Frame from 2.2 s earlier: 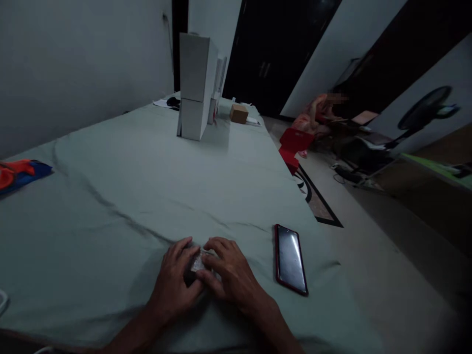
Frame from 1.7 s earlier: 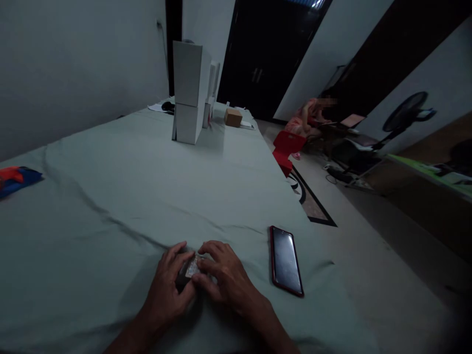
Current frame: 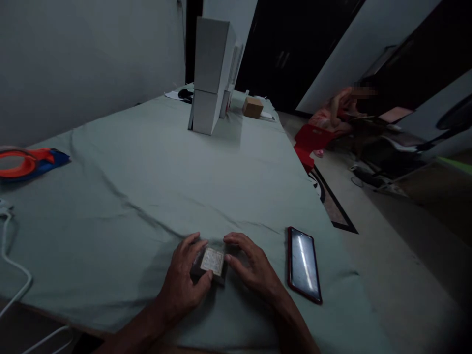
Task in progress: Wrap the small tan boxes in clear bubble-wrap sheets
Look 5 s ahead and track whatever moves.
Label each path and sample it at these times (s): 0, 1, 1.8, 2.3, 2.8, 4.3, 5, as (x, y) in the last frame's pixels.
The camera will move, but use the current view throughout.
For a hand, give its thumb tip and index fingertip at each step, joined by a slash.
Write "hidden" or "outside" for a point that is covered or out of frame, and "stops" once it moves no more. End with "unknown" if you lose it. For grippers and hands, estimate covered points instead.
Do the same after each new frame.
small tan box with barcode label: (212, 264) (211, 268) (213, 270) (214, 268) (214, 271) (213, 287) (215, 273)
clear bubble-wrap sheet: (212, 261) (213, 261) (212, 261) (213, 259) (215, 258) (216, 263) (221, 259)
left hand: (205, 270)/(207, 243) (205, 276)/(208, 250) (202, 278)/(210, 258) (202, 278)/(211, 260) (202, 280)/(211, 254) (199, 250)/(208, 238) (209, 231)/(213, 230)
right hand: (229, 255)/(224, 242) (230, 239)/(227, 237) (224, 244)/(222, 251) (225, 241)/(224, 248) (229, 237)/(228, 245) (242, 236)/(237, 229) (243, 238)/(243, 251)

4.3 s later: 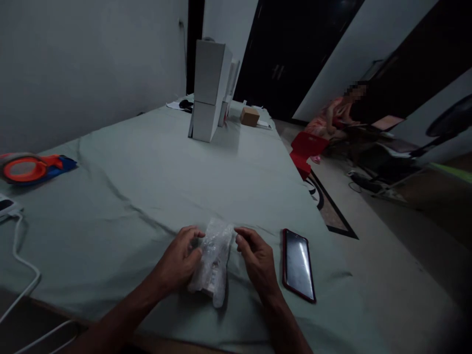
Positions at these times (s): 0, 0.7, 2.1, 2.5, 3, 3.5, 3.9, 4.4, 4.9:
small tan box with barcode label: (209, 277) (210, 263) stops
clear bubble-wrap sheet: (213, 261) (218, 258) (213, 245) (218, 245) (211, 273) (211, 269) (212, 268) (203, 264) (202, 270)
left hand: (197, 249)/(205, 238) (207, 231)/(211, 231) (193, 220)/(195, 213) (206, 245)/(211, 234) (193, 309)/(189, 321) (184, 269)/(193, 252) (187, 266)/(195, 259) (205, 309)/(225, 302) (199, 322)/(227, 315)
right hand: (238, 236)/(233, 230) (239, 238)/(239, 250) (240, 239)/(235, 231) (240, 239)/(234, 236) (239, 243)/(234, 237) (239, 237)/(235, 227) (238, 244)/(234, 237) (287, 333)/(271, 320) outside

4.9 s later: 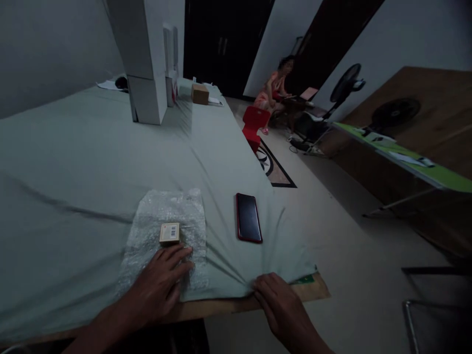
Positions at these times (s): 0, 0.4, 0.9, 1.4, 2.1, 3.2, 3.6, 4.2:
clear bubble-wrap sheet: (167, 241) (166, 238) (169, 239) (169, 240) (169, 236) (166, 240) (166, 238) (159, 220)
left hand: (170, 282)/(194, 266) (169, 284)/(195, 266) (169, 286)/(194, 268) (171, 288)/(194, 270) (158, 264)/(158, 255) (136, 297)/(154, 266) (141, 276)/(153, 272) (151, 242)/(152, 245)
right hand: (257, 287)/(250, 293) (322, 275)/(314, 265) unknown

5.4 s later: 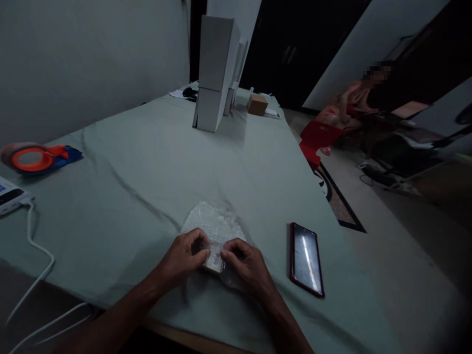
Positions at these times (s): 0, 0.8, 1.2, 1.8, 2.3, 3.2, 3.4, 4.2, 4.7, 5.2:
small tan box with barcode label: (214, 260) (210, 259) (205, 256) (204, 257) (209, 256) (212, 262) (214, 261) (219, 265) stops
clear bubble-wrap sheet: (212, 241) (216, 235) (216, 234) (211, 234) (217, 234) (219, 235) (224, 249) (223, 245) stops
left hand: (207, 250)/(208, 249) (205, 249)/(209, 242) (187, 243)/(193, 232) (187, 243)/(185, 234) (193, 245)/(189, 245) (207, 262)/(219, 261) (207, 262)/(221, 260) (208, 265)/(229, 258) (208, 265)/(226, 264) (208, 266)/(233, 247)
right hand: (223, 251)/(224, 256) (214, 270)/(209, 261) (213, 268)/(203, 254) (213, 264)/(203, 255) (214, 265)/(203, 256) (225, 276)/(216, 271) (253, 271)/(252, 258) (232, 256)/(242, 229) (229, 246)/(238, 229) (230, 250)/(238, 234)

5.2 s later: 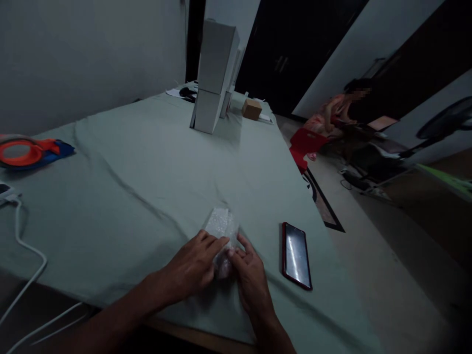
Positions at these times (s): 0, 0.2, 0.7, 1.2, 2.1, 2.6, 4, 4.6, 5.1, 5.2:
small tan box with barcode label: (220, 263) (218, 263) (216, 262) (215, 263) (213, 260) (211, 265) (211, 256) (213, 257) (215, 266) (214, 267)
clear bubble-wrap sheet: (221, 241) (220, 240) (219, 240) (219, 241) (218, 247) (212, 269) (211, 252) stops
left hand: (208, 264)/(232, 245) (208, 262)/(231, 236) (206, 259)/(220, 233) (211, 254)/(216, 254) (210, 254)/(213, 238) (209, 261)/(212, 254) (212, 266)/(209, 223) (208, 267)/(207, 221) (208, 277)/(221, 244) (207, 278)/(222, 251)
right hand: (230, 247)/(236, 233) (229, 257)/(234, 235) (219, 265)/(223, 230) (231, 256)/(230, 227) (222, 238)/(222, 236) (224, 276)/(217, 257) (219, 256)/(216, 242) (215, 263)/(215, 239) (223, 269)/(219, 247) (229, 263)/(223, 246)

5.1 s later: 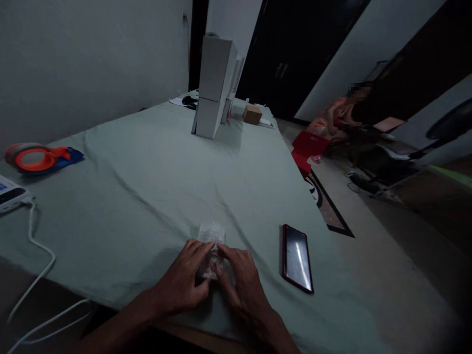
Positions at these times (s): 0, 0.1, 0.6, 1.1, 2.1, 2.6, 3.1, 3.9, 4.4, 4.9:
small tan box with barcode label: (212, 265) (212, 267) (212, 278) (212, 280) (212, 277) (212, 268) (211, 267) (211, 261) (214, 257) (212, 255)
clear bubble-wrap sheet: (212, 250) (212, 251) (211, 259) (210, 260) (211, 259) (212, 254) (211, 255) (211, 258) (214, 254) (212, 251)
left hand: (206, 277)/(219, 244) (205, 278)/(220, 251) (201, 288)/(218, 268) (199, 291)/(217, 276) (199, 289)/(218, 269) (200, 280)/(215, 260) (203, 278)/(217, 257) (206, 271)/(210, 227) (212, 249)/(211, 219) (213, 247)/(213, 219)
right hand: (220, 268)/(216, 246) (226, 263)/(220, 245) (207, 246)/(215, 253) (213, 242)/(211, 243) (213, 247)/(204, 233) (231, 233)/(226, 226) (215, 239)/(216, 238) (218, 284)/(218, 253) (223, 244)/(222, 227) (215, 235)/(214, 233)

